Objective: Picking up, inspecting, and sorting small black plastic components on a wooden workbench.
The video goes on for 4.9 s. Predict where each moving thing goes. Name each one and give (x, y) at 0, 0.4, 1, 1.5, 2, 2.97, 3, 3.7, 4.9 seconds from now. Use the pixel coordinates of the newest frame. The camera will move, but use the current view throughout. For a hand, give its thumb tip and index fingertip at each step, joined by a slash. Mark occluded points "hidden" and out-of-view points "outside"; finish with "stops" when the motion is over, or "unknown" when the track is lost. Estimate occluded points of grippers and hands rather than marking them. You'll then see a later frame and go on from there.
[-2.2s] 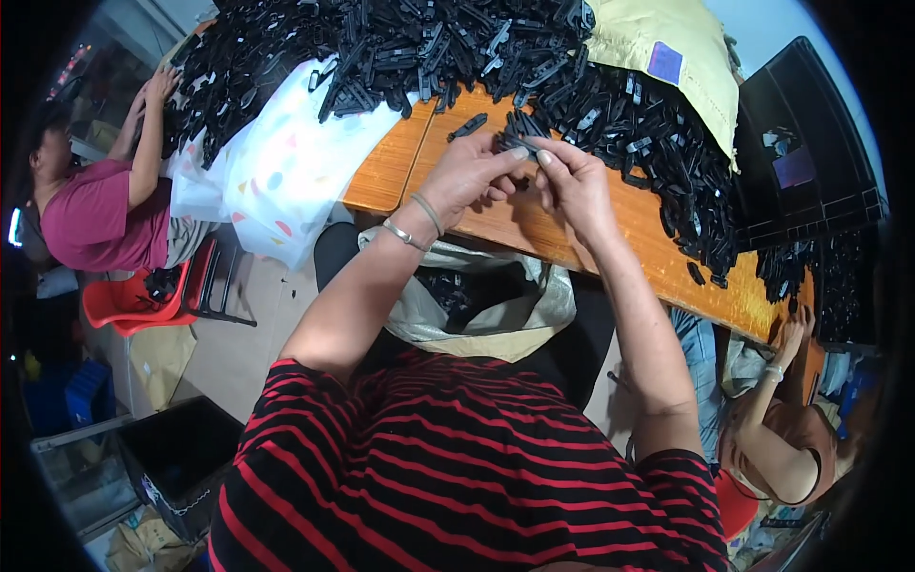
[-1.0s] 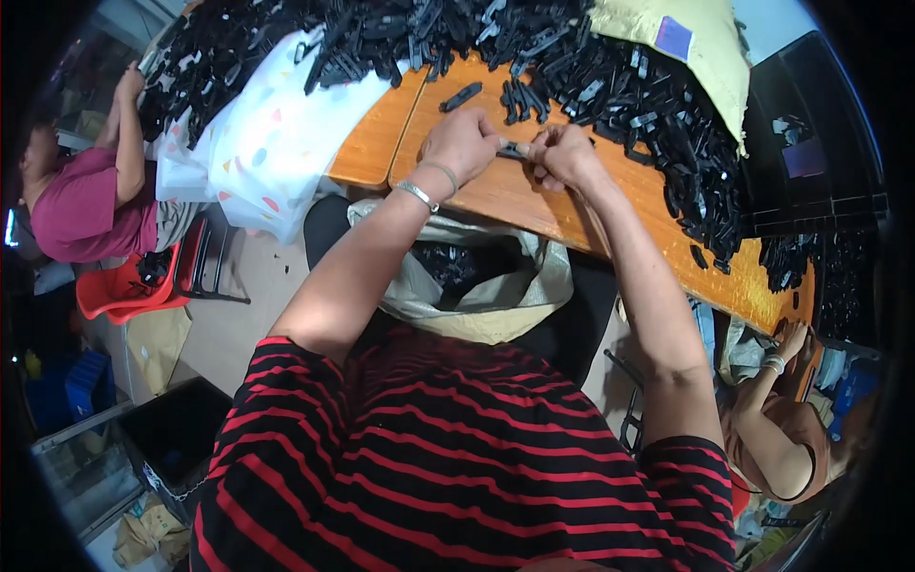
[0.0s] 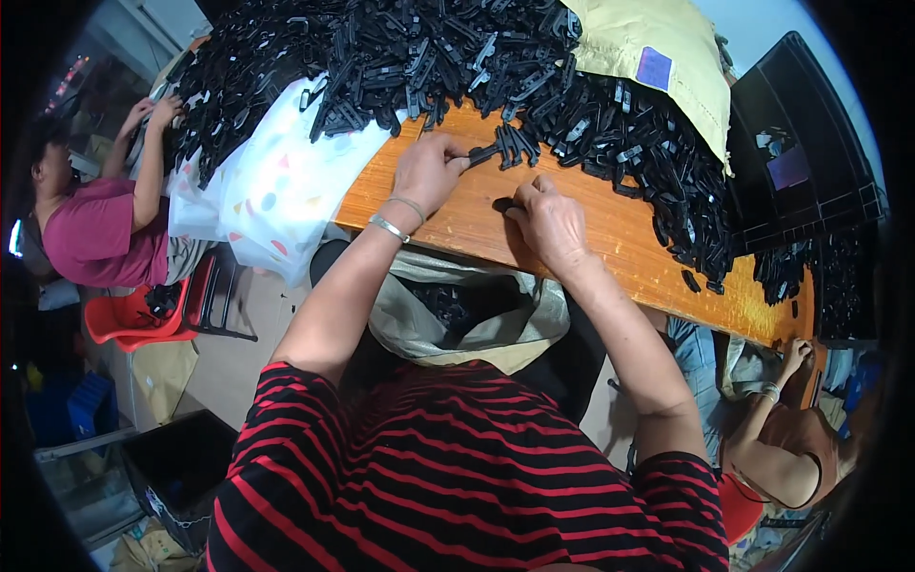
long black plastic strip: (476, 156) (508, 183) (515, 205) (498, 267) hidden hidden hidden hidden hidden
short black plastic clip: (508, 204) (509, 205) (512, 212) (498, 271) hidden hidden hidden hidden hidden
long black plastic strip: hidden hidden hidden hidden hidden (485, 183) (485, 186) (548, 183) (506, 194)
left hand: (463, 159)/(455, 151) (495, 168)/(494, 177) (508, 198)/(494, 194) (487, 236)/(480, 226) (496, 148)/(503, 142) (494, 175)/(481, 179) (495, 174)/(482, 179) (495, 196)/(505, 177) (492, 187)/(481, 184)
right hand: (513, 212)/(525, 202) (533, 186)/(533, 187) (525, 199)/(533, 208) (511, 249)/(527, 259) (574, 165)/(568, 153) (515, 194)/(522, 196) (517, 191)/(522, 193) (573, 187)/(567, 189) (516, 192)/(527, 202)

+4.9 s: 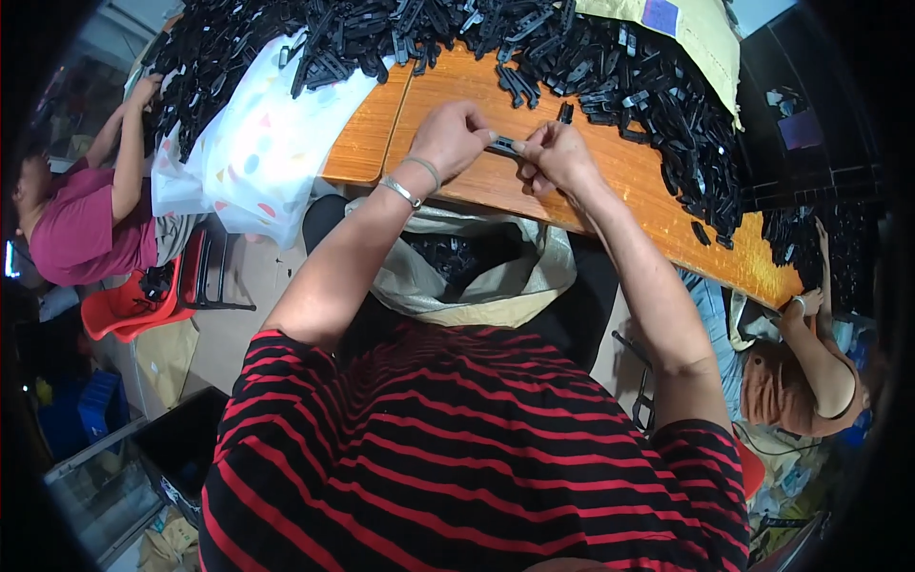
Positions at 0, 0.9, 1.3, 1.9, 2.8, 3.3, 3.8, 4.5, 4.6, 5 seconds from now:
short black plastic clip: (565, 114) (532, 146) (534, 150) (529, 154) hidden hidden hidden hidden hidden hidden
long black plastic strip: hidden (505, 108) (533, 111) (531, 147) hidden hidden hidden hidden hidden hidden
long black plastic strip: hidden hidden hidden hidden hidden (517, 116) (481, 116) (481, 116) (481, 116) (490, 125)
short black plastic clip: hidden hidden hidden hidden hidden hidden (571, 134) (503, 153) (495, 156) (495, 156)
left hand: (490, 138)/(478, 135) (499, 106)/(499, 95) (538, 94)/(525, 88) (522, 134)/(513, 132) (511, 101)/(523, 80) (511, 120)/(518, 104) (669, 490)/(641, 485) (573, 497)/(658, 499) (536, 411)/(600, 410) (485, 125)/(486, 115)
right hand: (515, 142)/(528, 153) (534, 155)/(542, 139) (543, 112)/(540, 114) (537, 141)/(548, 152) (603, 134)/(607, 112) (571, 142)/(572, 117) (573, 147)/(570, 134) (517, 159)/(521, 154) (521, 161)/(525, 157) (535, 161)/(534, 156)

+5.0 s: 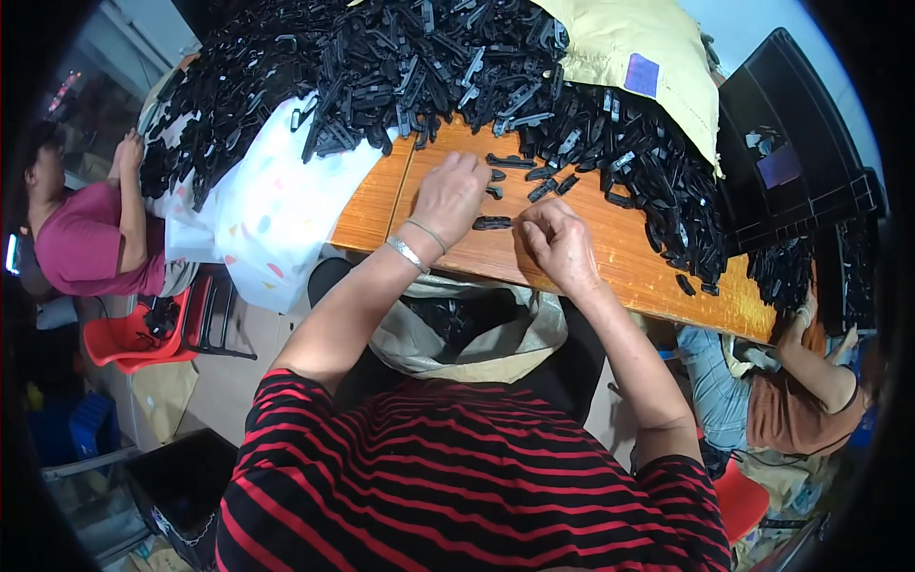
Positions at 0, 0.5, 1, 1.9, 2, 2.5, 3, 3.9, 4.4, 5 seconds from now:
long black plastic strip: (486, 190) (495, 178) (495, 214) hidden hidden hidden hidden hidden hidden hidden
short black plastic clip: (495, 174) (495, 174) (495, 174) (495, 174) (487, 174) (496, 193) (502, 212) (490, 236) (475, 231) (475, 231)
long black plastic strip: hidden hidden hidden hidden hidden hidden (450, 169) (432, 179) (464, 216) (476, 221)
left hand: (481, 190)/(482, 181) (504, 170)/(486, 160) (487, 207)/(480, 205) (425, 160)/(413, 133) (432, 137)/(418, 106) (448, 150)/(448, 130) (455, 183)/(453, 156) (438, 184)/(436, 166) (453, 206)/(439, 195) (465, 214)/(456, 211)
right hand: (528, 225)/(527, 220) (506, 196)/(513, 176) (508, 208)/(518, 216) (501, 217)/(511, 204) (498, 182)/(501, 167) (499, 199)/(503, 187) (505, 218)/(517, 209) (499, 230)/(492, 217) (491, 207)/(488, 204) (484, 213)/(494, 223)

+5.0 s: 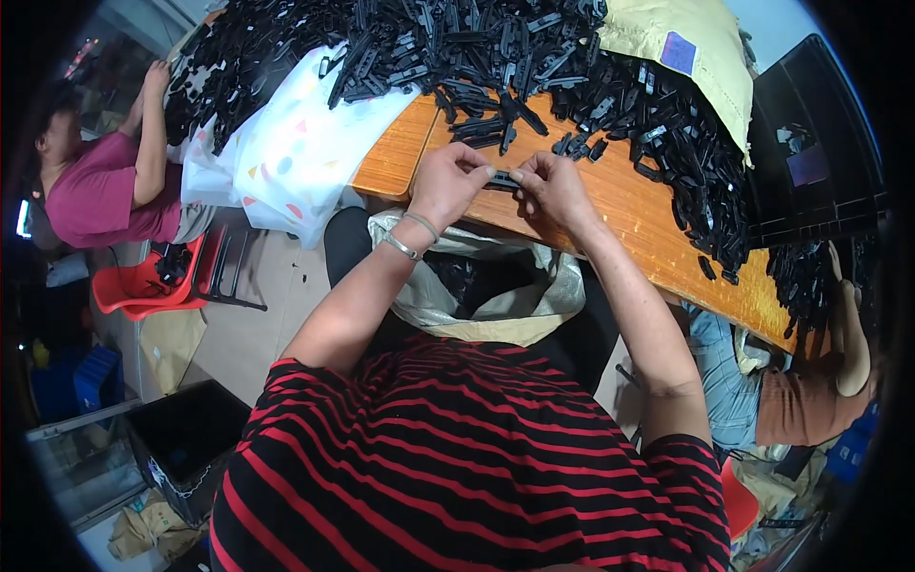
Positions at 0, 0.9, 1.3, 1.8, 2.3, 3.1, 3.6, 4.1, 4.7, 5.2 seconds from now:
long black plastic strip: hidden (490, 144) (483, 147) (500, 178) (522, 187) hidden hidden hidden hidden hidden
short black plastic clip: hidden hidden (585, 148) (508, 196) (520, 195) hidden hidden hidden hidden hidden
long black plastic strip: hidden (560, 152) (556, 148) (556, 148) (556, 148) (556, 148) (524, 163) (490, 180) (522, 185) (520, 189)
short black plastic clip: hidden hidden hidden (602, 147) (602, 147) (602, 147) (583, 163) (516, 190) stops
left hand: (492, 169)/(484, 166) (487, 149)/(483, 137) (477, 149)/(471, 140) (490, 180)/(485, 173) (517, 176)/(505, 175) (523, 194)/(519, 184) (547, 161)/(543, 152) (493, 167)/(491, 150) (513, 180)/(502, 178) (509, 181)/(495, 181)
right hand: (512, 170)/(521, 181) (568, 149)/(582, 149) (583, 155)/(596, 154) (520, 200)/(525, 187) (536, 182)/(540, 191) (561, 204)/(568, 207) (586, 161)/(588, 156) (519, 164)/(524, 156) (535, 177)/(545, 187) (528, 181)/(547, 191)

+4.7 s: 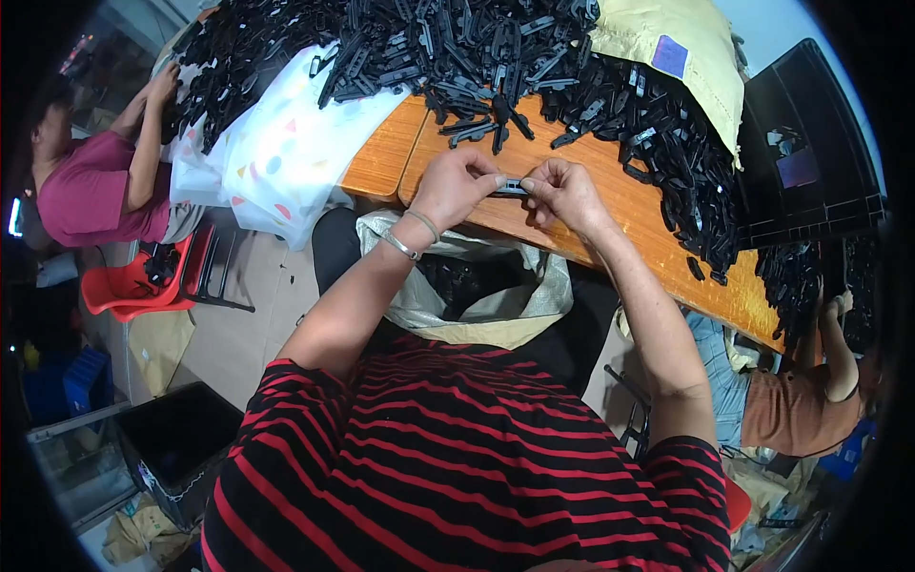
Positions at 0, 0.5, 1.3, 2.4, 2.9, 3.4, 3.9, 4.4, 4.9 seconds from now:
long black plastic strip: hidden hidden hidden (521, 173) (514, 180) (509, 208) (515, 177) stops
short black plastic clip: hidden hidden hidden hidden (510, 160) (513, 165) (511, 185) stops
left hand: (501, 181)/(490, 180) (497, 183)/(483, 183) (504, 141)/(506, 135) (518, 167)/(512, 162) (502, 177)/(487, 174) (506, 168)/(505, 160) (498, 168)/(499, 169) (497, 174)/(489, 175) (497, 179)/(485, 178)
right hand: (523, 179)/(533, 189) (516, 183)/(535, 192) (544, 164)/(561, 158) (532, 166)/(535, 172) (520, 172)/(532, 181) (526, 196)/(538, 205) (532, 168)/(539, 180) (522, 165)/(532, 175) (518, 175)/(534, 182)

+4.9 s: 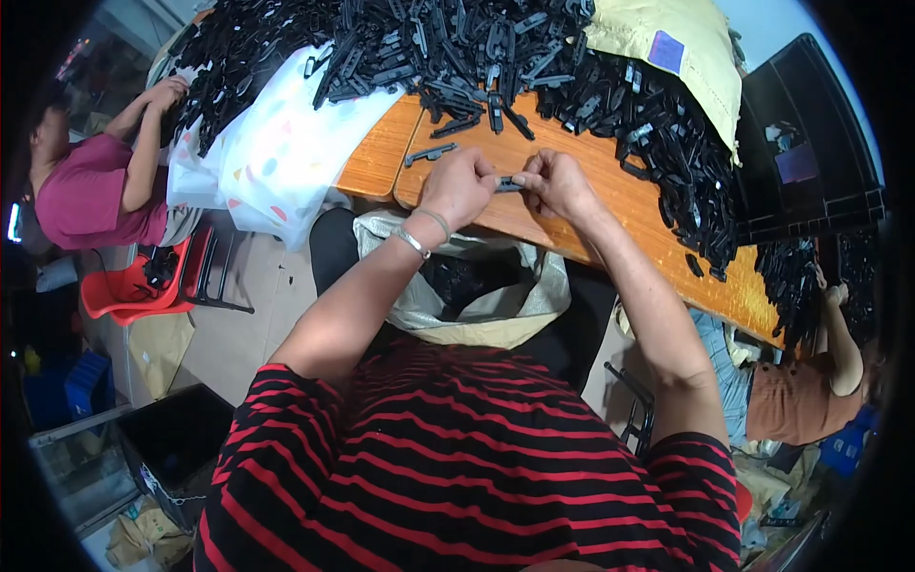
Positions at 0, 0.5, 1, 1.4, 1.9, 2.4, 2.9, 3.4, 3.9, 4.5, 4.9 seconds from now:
long black plastic strip: (430, 153) (429, 157) (479, 127) (483, 146) (481, 150) (479, 150) (480, 148) (480, 153) (491, 172) (497, 189) (497, 186)
short black plastic clip: hidden hidden hidden (533, 169) (531, 175) (521, 180) (521, 180) (508, 181) (495, 192) stops
left hand: (492, 181)/(480, 181) (425, 166)/(421, 158) (468, 137)/(462, 127) (474, 159)/(468, 146) (470, 158)/(465, 148) (470, 158)/(464, 150) (471, 156)/(466, 151) (469, 161)/(465, 157) (475, 179)/(470, 170) (490, 170)/(484, 171) (492, 173)/(477, 169)
right hand: (514, 178)/(530, 184) (508, 251)/(521, 244) (585, 137)/(582, 112) (548, 175)/(554, 134) (553, 165)/(545, 149) (552, 163)/(551, 143) (566, 158)/(569, 146) (520, 171)/(528, 172) (520, 167)/(519, 171) (510, 183)/(515, 192) (510, 182)/(519, 192)

